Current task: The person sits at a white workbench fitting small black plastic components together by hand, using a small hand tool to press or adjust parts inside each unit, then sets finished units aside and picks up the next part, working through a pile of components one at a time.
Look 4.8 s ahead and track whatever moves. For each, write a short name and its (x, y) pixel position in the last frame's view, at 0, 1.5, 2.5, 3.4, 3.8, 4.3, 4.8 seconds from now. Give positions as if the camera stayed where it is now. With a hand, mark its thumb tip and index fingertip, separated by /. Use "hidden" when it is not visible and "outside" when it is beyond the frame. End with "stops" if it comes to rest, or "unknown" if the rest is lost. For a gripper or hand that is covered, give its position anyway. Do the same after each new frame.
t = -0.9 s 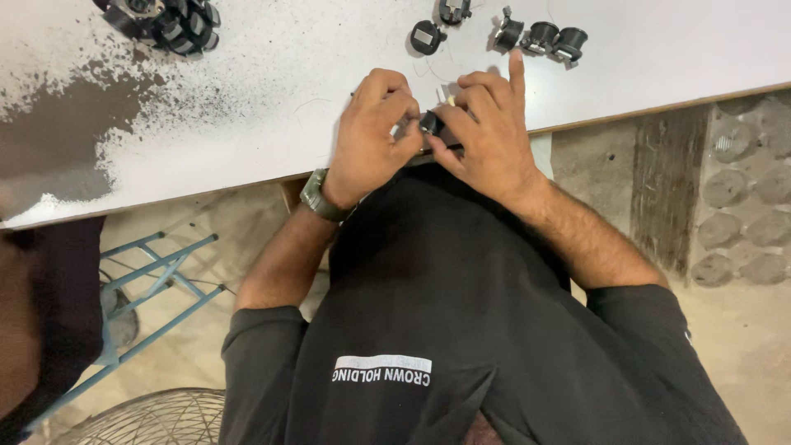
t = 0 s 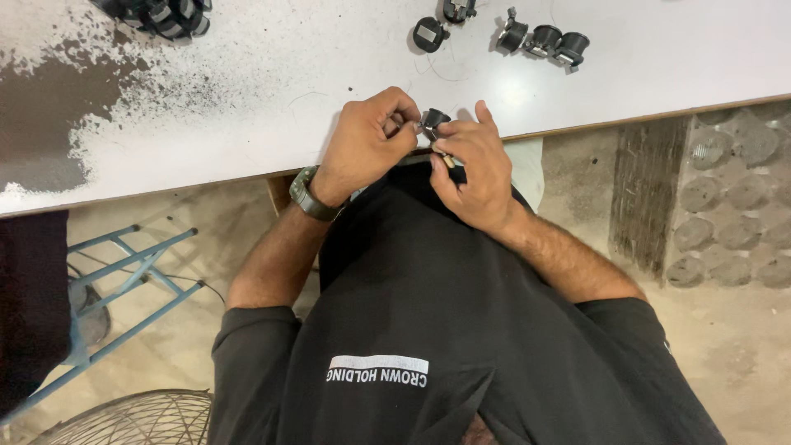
black plastic bobbin with metal terminals: (434, 121) (433, 125) outside stops
black plastic bobbin with metal terminals: (428, 35) (428, 35) (402, 97) (419, 107) stops
small black-handled hand tool: (454, 168) hidden (424, 69) (457, 93) (448, 142) (446, 147) (446, 153)
left hand: (412, 126)/(412, 123) (414, 130)/(410, 133) (394, 96)/(406, 77) (413, 160)/(401, 123) (408, 124)/(405, 110) (414, 124)/(412, 124) (407, 124)/(407, 116)
right hand: (437, 156)/(442, 144) (436, 155)/(436, 149) (409, 114)/(413, 81) (438, 124)/(445, 109) (436, 134)/(436, 124) (434, 134)/(434, 126) (432, 135)/(434, 135)

